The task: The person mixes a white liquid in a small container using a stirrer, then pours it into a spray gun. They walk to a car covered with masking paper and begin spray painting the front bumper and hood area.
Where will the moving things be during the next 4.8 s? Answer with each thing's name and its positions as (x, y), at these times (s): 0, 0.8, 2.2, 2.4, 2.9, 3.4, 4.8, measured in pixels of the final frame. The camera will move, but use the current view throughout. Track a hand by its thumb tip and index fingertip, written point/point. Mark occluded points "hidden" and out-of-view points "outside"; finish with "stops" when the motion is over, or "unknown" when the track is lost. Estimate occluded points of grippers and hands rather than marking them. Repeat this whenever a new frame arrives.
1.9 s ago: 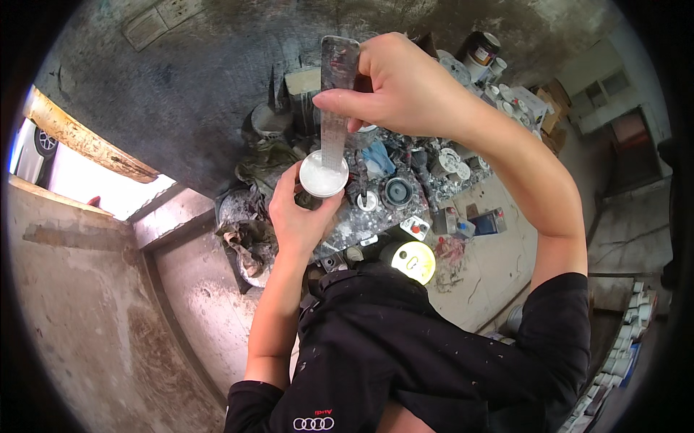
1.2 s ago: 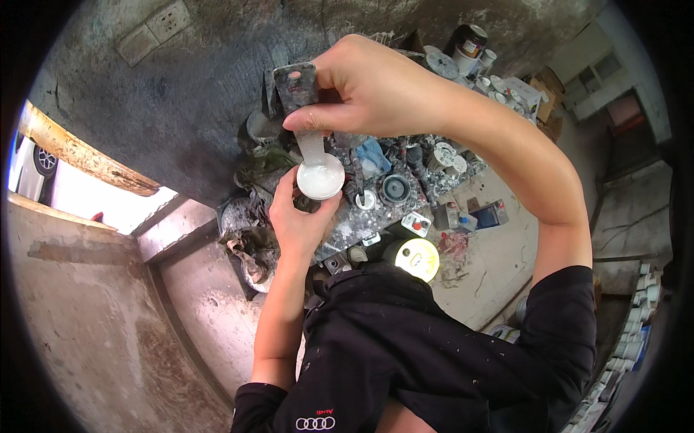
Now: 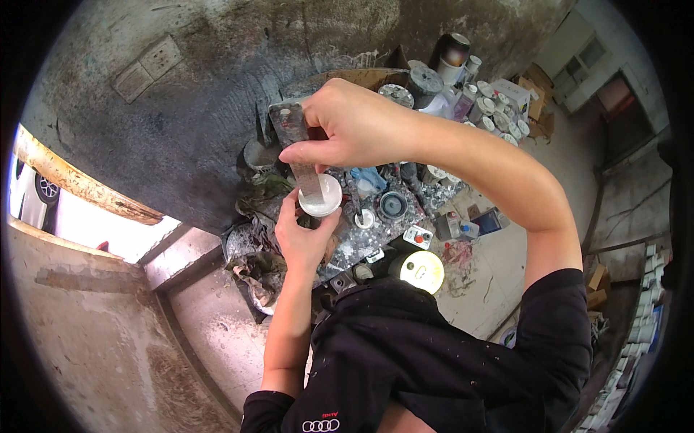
small white mixing cup: (320, 197) (319, 197) (316, 193) (313, 192) (312, 192) (299, 181) (276, 153)
flat metal stirring stick: (299, 154) (296, 152) (291, 143) (297, 139) (340, 116) (360, 124) (379, 114)
left hand: (335, 211)/(305, 188) (336, 211)/(304, 188) (333, 205)/(302, 183) (332, 205)/(300, 182) (329, 203)/(299, 182) (318, 190)/(285, 170) (296, 162)/(268, 146)
right hand: (291, 163)/(324, 145) (290, 164)/(321, 143) (286, 154)/(314, 138) (285, 149)/(314, 133) (339, 83)/(349, 97) (406, 83)/(395, 93) (425, 99)/(411, 97)

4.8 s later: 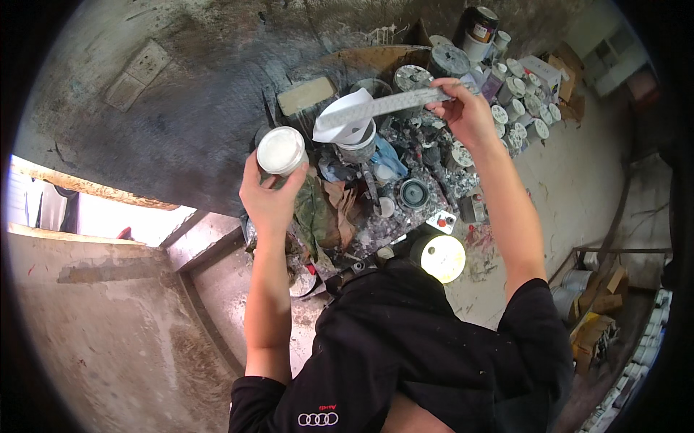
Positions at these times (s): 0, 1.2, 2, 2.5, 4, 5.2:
small white mixing cup: (280, 153) (296, 131) (319, 120) (306, 116) (346, 296) (374, 295)
flat metal stirring stick: (396, 103) (386, 120) (419, 75) (426, 79) hidden hidden
rectangular metal solvent can: hidden hidden hidden hidden (341, 291) (359, 314)
left hand: (301, 163)/(271, 145) (298, 148)/(288, 117) (301, 134)/(324, 103) (298, 131)/(304, 98) (350, 302)/(337, 292) (375, 303)/(366, 291)
right hand: (448, 85)/(432, 82) (436, 138)/(429, 130) (453, 94)/(443, 87) (462, 140)/(446, 138) (382, 287)/(367, 268) (403, 314)/(392, 293)

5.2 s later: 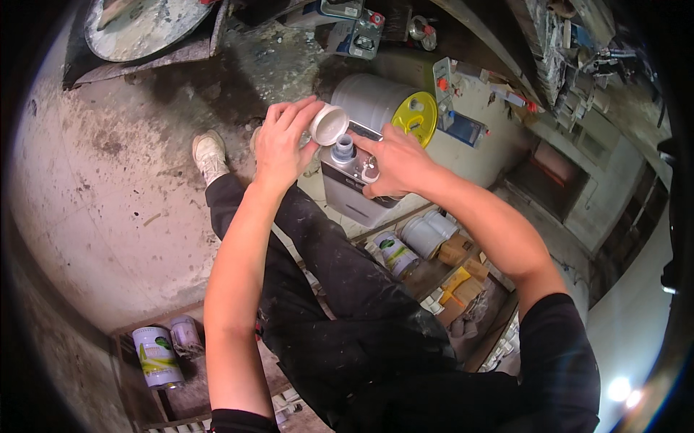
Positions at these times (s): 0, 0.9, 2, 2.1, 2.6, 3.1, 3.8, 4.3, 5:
small white mixing cup: (327, 124) (186, 80) hidden hidden hidden hidden hidden hidden hidden
rectangular metal solvent can: (360, 175) (323, 40) (659, 176) (659, 176) hidden hidden hidden hidden hidden
left hand: (311, 142)/(319, 105) (201, 106)/(155, 57) unknown
right hand: (371, 192)/(353, 136) (298, 73)/(336, 40) (667, 163)/(667, 152) unknown

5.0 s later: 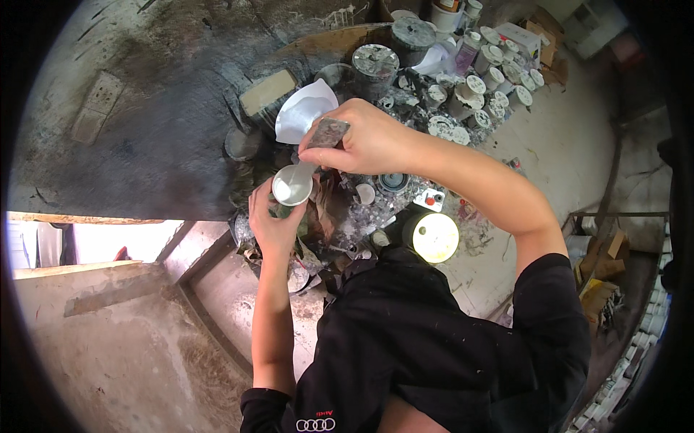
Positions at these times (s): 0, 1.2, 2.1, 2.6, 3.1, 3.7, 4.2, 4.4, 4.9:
small white mixing cup: (291, 186) (271, 176) (263, 129) (284, 116) (310, 108) (305, 110) (293, 113) (288, 116) (280, 107)
flat metal stirring stick: (317, 148) (343, 126) (403, 83) (349, 81) stops
left hand: (300, 200)/(276, 178) (286, 187)/(256, 168) (267, 145)/(258, 111) (268, 130)/(289, 100) (295, 110)/(313, 93) (282, 115)/(311, 94) (268, 118)/(296, 91) (259, 123)/(288, 95) (250, 124)/(280, 89)
right hand: (307, 161)/(305, 154) (368, 96)/(356, 106) (424, 68)/(414, 69) (341, 60)/(354, 85) (383, 123)/(382, 120) (427, 177)/(433, 170) (424, 166)/(432, 165) (424, 161)/(433, 163) (423, 143)/(419, 150)

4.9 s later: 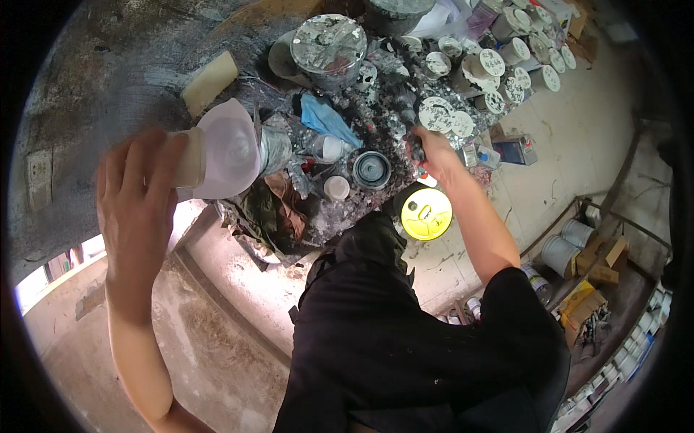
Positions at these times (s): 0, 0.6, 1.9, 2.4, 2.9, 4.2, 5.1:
small white mixing cup: (186, 158) (206, 165) (201, 148) (174, 189) (254, 186) (437, 123) (437, 123)
flat metal stirring stick: (257, 126) (257, 126) (257, 126) (257, 126) (257, 126) hidden (293, 233)
white paper cone strainer: (229, 149) (229, 149) (229, 149) (216, 154) (208, 191) (455, 108) (455, 108)
spray gun with paint cup: (273, 150) (273, 150) (273, 150) (273, 150) (273, 150) (273, 150) (296, 250)
left hand: (160, 187)/(175, 141) (178, 190)/(201, 146) (198, 175)/(184, 135) (184, 204)/(165, 197) (261, 213)/(232, 196) (298, 162)/(282, 155) (322, 247)/(299, 233)
right hand: (413, 129)/(407, 136) (397, 156)/(399, 158) (317, 177)/(307, 159) (267, 163)/(264, 162) (281, 201)/(277, 200) (429, 155)/(451, 139) (289, 235)/(278, 189)

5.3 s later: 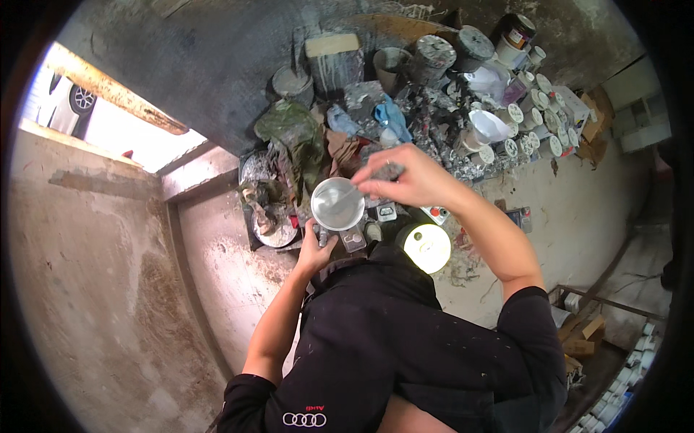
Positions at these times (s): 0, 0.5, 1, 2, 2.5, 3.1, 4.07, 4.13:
flat metal stirring stick: (364, 186) (296, 272) (294, 282) (333, 266) (320, 276) (319, 275) (320, 280) (320, 281)
spray gun with paint cup: (336, 206) (293, 270) (290, 276) (307, 279) stops
left hand: (335, 236)/(318, 216) (303, 285)/(288, 265) (297, 290)/(286, 270) (315, 292)/(302, 272) (307, 295)/(295, 275) stops
right hand: (364, 187)/(358, 180) (310, 267)/(307, 261) (303, 276)/(302, 270) (340, 267)/(335, 260) (331, 271)/(327, 265) stops

